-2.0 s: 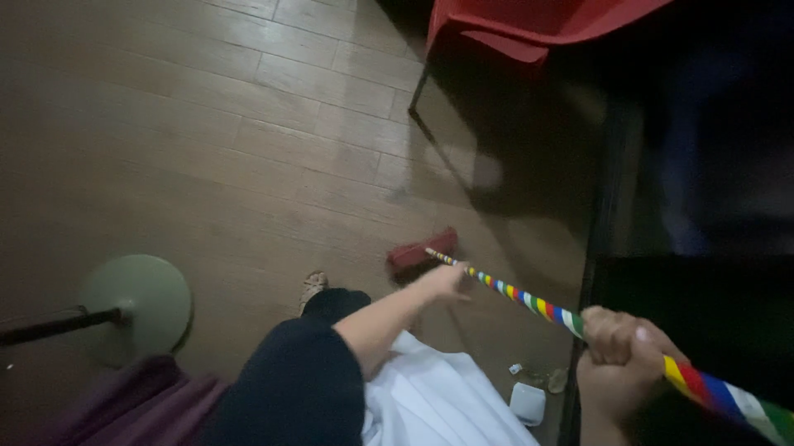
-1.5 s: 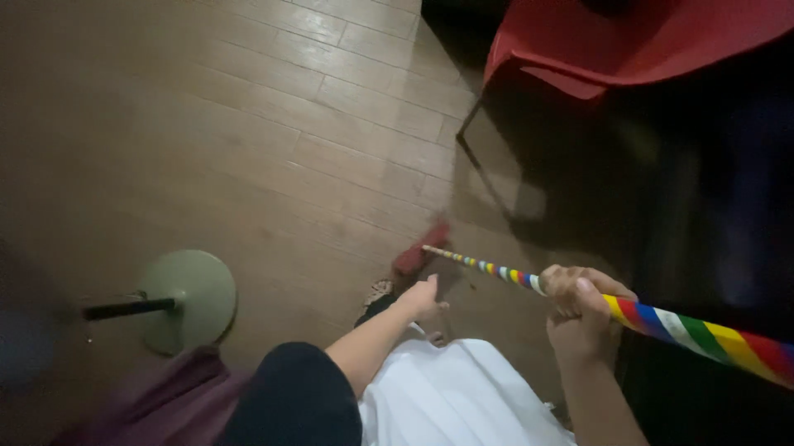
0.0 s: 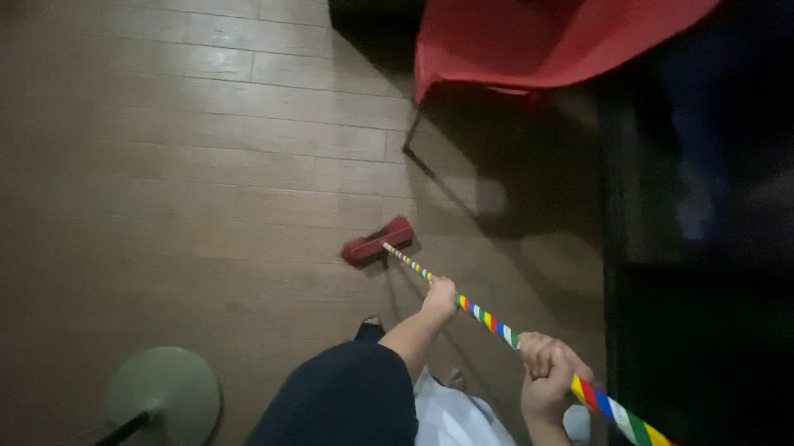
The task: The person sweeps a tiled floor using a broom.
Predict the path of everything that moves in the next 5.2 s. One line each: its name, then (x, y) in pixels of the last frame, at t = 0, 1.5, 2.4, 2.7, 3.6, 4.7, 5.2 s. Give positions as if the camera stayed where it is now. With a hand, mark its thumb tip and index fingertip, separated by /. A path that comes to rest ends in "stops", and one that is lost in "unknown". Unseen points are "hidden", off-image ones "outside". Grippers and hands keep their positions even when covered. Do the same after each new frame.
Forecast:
red broom with multicolored striped handle: (478, 312) (685, 398) (601, 342) (578, 321) (617, 386) outside outside
left hand: (453, 301)/(445, 284) (496, 338)/(488, 319) (540, 311)/(548, 278) (536, 300)/(536, 271) (585, 380)/(570, 367) (488, 397)/(487, 391) (528, 422)/(513, 368)
right hand: (557, 347)/(549, 374) outside outside (658, 404)/(646, 407) (690, 426)/outside outside outside

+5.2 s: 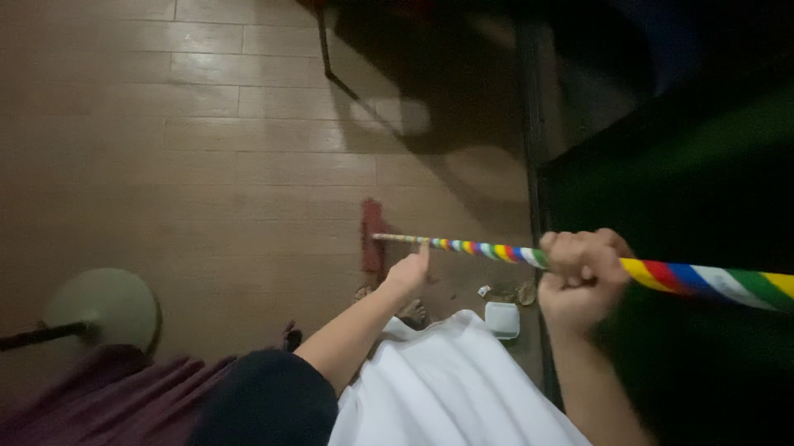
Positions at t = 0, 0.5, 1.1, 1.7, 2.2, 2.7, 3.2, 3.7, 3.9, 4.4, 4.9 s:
red broom with multicolored striped handle: (502, 253) (403, 258) (458, 261) (556, 319) (578, 302) (510, 264) (486, 202) (454, 188) (464, 203) (528, 283) (591, 348)
left hand: (435, 280)/(422, 238) (381, 248)/(361, 257) (440, 261)/(425, 253) (531, 317)/(519, 309) (487, 289)/(476, 280) (455, 286)/(465, 247) (463, 208)/(464, 182) (447, 200)/(448, 187) (457, 213)/(453, 198) (507, 281)/(510, 273) (552, 345)/(562, 333)
right hand: (600, 256)/(589, 275) (441, 250)/(440, 230) (502, 250)/(507, 283) (628, 325)/(628, 363) (720, 300)/(693, 340) (557, 280)/(572, 296) (532, 203)/(522, 228) (480, 182)/(477, 206) (487, 197)/(485, 221) (570, 289)/(570, 322) (650, 366)/(653, 400)

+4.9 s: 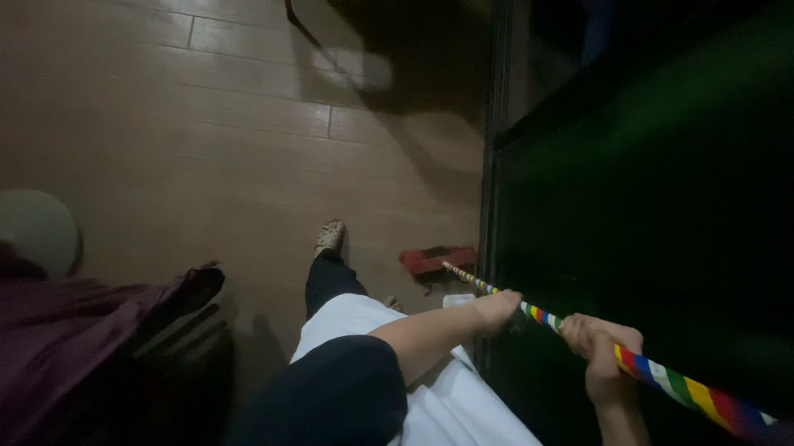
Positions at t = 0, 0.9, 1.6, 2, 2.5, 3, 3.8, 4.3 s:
red broom with multicolored striped handle: (541, 316) (469, 261) (309, 302) (382, 291) (491, 318) (522, 337) (437, 294) (410, 280)
small white square container: (459, 302) (459, 302) (459, 302) (459, 302) (459, 302) (451, 297) (442, 309) (442, 309)
left hand: (506, 317)/(516, 306) (347, 301)/(346, 294) (313, 283)/(290, 279) (378, 282)/(364, 271) (470, 313)/(466, 303) (504, 334)/(498, 327) (336, 309)/(331, 304) (387, 290)/(389, 254)
right hand: (594, 324)/(593, 356) (528, 259)/(534, 291) (312, 334)/(333, 341) (397, 302)/(406, 329) (531, 328)/(535, 360) (572, 339)/(574, 374) (499, 293)/(487, 321) (414, 282)/(433, 304)

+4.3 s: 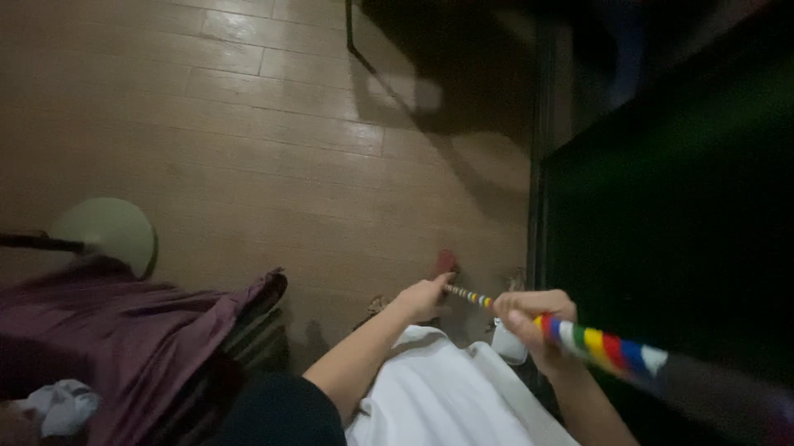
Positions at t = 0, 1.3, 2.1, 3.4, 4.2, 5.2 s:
red broom with multicolored striped handle: (484, 301) (407, 178) (495, 258) (516, 205) (519, 275) (563, 294)
left hand: (447, 310)/(448, 274) (403, 186)/(400, 177) (490, 273)/(487, 263) (414, 287)/(415, 269) (439, 300)/(442, 294) (407, 285)/(410, 281)
right hand: (514, 303)/(530, 326) (415, 163)/(409, 183) (516, 239)/(521, 265) (544, 203)/(540, 223) (541, 277)/(544, 304) (635, 288)/(626, 316)

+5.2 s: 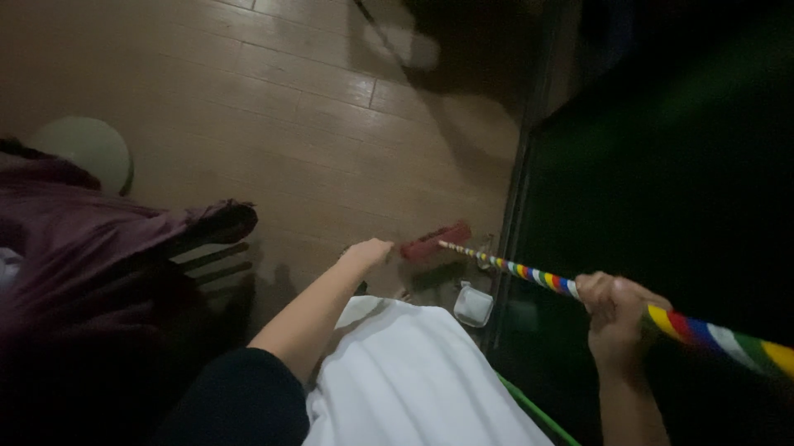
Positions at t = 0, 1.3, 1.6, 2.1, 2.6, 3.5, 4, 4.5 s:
red broom with multicolored striped handle: (541, 278) (334, 114) (315, 58) (343, 73) (371, 121) (454, 225) (395, 174) (314, 38)
left hand: (389, 256)/(393, 254) (338, 135)/(332, 137) (326, 73)/(304, 50) (363, 84)/(351, 89) (377, 145)/(374, 136) (434, 248)/(442, 242) (391, 184)/(400, 176) (339, 77)/(349, 60)
right hand: (617, 278)/(602, 307) (331, 87)/(337, 113) (309, 56)/(311, 64) (336, 51)/(340, 76) (370, 96)/(371, 120) (471, 210)/(470, 235) (399, 167)/(398, 172) (268, 36)/(268, 56)

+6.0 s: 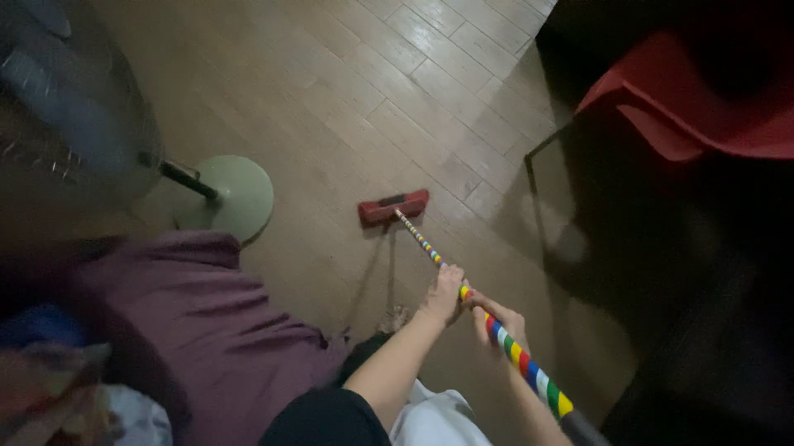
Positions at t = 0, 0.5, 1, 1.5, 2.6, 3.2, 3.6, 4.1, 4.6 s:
red broom with multicolored striped handle: (465, 292) (517, 373) outside outside (448, 363) (374, 278) (378, 212) (325, 170) (353, 175)
left hand: (472, 292)/(462, 281) (518, 365)/(507, 356) outside outside (437, 352)/(442, 341) (368, 280)/(359, 274) (370, 213)/(363, 219) (305, 181)/(321, 187) (359, 184)/(348, 181)
right hand: (479, 310)/(470, 301) (532, 393)/(524, 385) outside outside (459, 388)/(450, 387) (380, 276)/(385, 298) (389, 189)/(403, 206) (315, 143)/(330, 150) (349, 134)/(353, 141)

